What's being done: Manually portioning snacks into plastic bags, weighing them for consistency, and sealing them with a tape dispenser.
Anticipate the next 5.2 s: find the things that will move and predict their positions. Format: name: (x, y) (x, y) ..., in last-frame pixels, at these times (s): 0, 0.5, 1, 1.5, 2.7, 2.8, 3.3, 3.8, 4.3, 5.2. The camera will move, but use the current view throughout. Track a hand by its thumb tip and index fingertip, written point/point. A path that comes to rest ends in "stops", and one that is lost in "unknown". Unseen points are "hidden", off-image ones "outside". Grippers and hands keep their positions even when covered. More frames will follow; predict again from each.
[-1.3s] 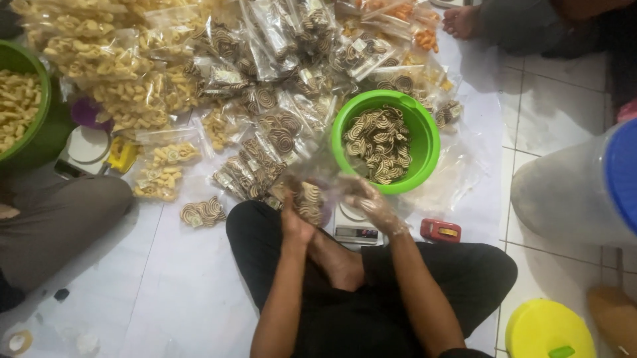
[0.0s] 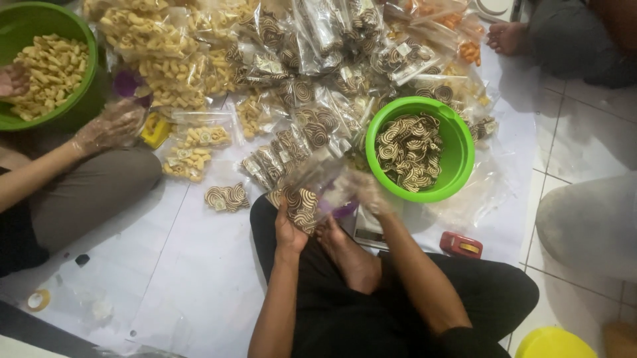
clear plastic bag of spiral snacks: (306, 202) (316, 203) (317, 201) (317, 201) (330, 208) (332, 208) (334, 209) (348, 213) (351, 213) (355, 216)
small paper label: hidden (359, 172) (370, 165) (369, 171) (372, 182) (375, 182) (378, 193) (379, 209) (378, 210) (378, 216)
left hand: (281, 199)/(294, 189) (293, 194)/(306, 184) (290, 191)/(307, 187) (291, 192)/(304, 181) (309, 200)/(322, 193) (311, 200)/(323, 194) (305, 194)/(326, 187) (336, 198)/(343, 190) (327, 190)/(338, 187) (340, 200)/(344, 191)
right hand: (345, 180)/(345, 167) (364, 171)/(355, 163) (372, 164)/(363, 161) (367, 165)/(361, 167) (370, 176)/(364, 179) (371, 177)/(364, 179) (383, 191)/(372, 185) (381, 208)/(370, 204) (382, 204)/(375, 199) (384, 211)/(371, 205)

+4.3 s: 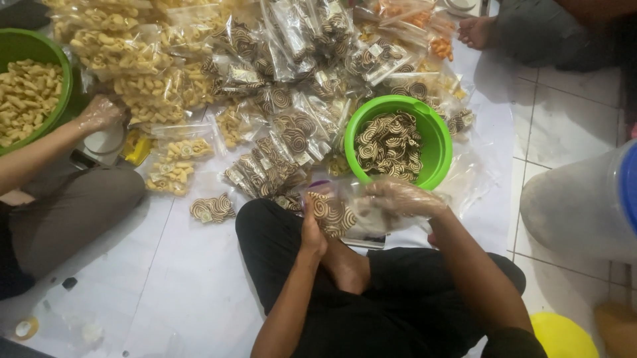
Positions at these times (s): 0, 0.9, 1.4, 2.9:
left hand: (310, 191)/(322, 188) (325, 200)/(329, 192) (334, 209)/(332, 202) (315, 194)/(334, 194)
right hand: (364, 200)/(357, 197) (367, 208)/(355, 203) (351, 219)/(338, 201) (409, 195)/(402, 171)

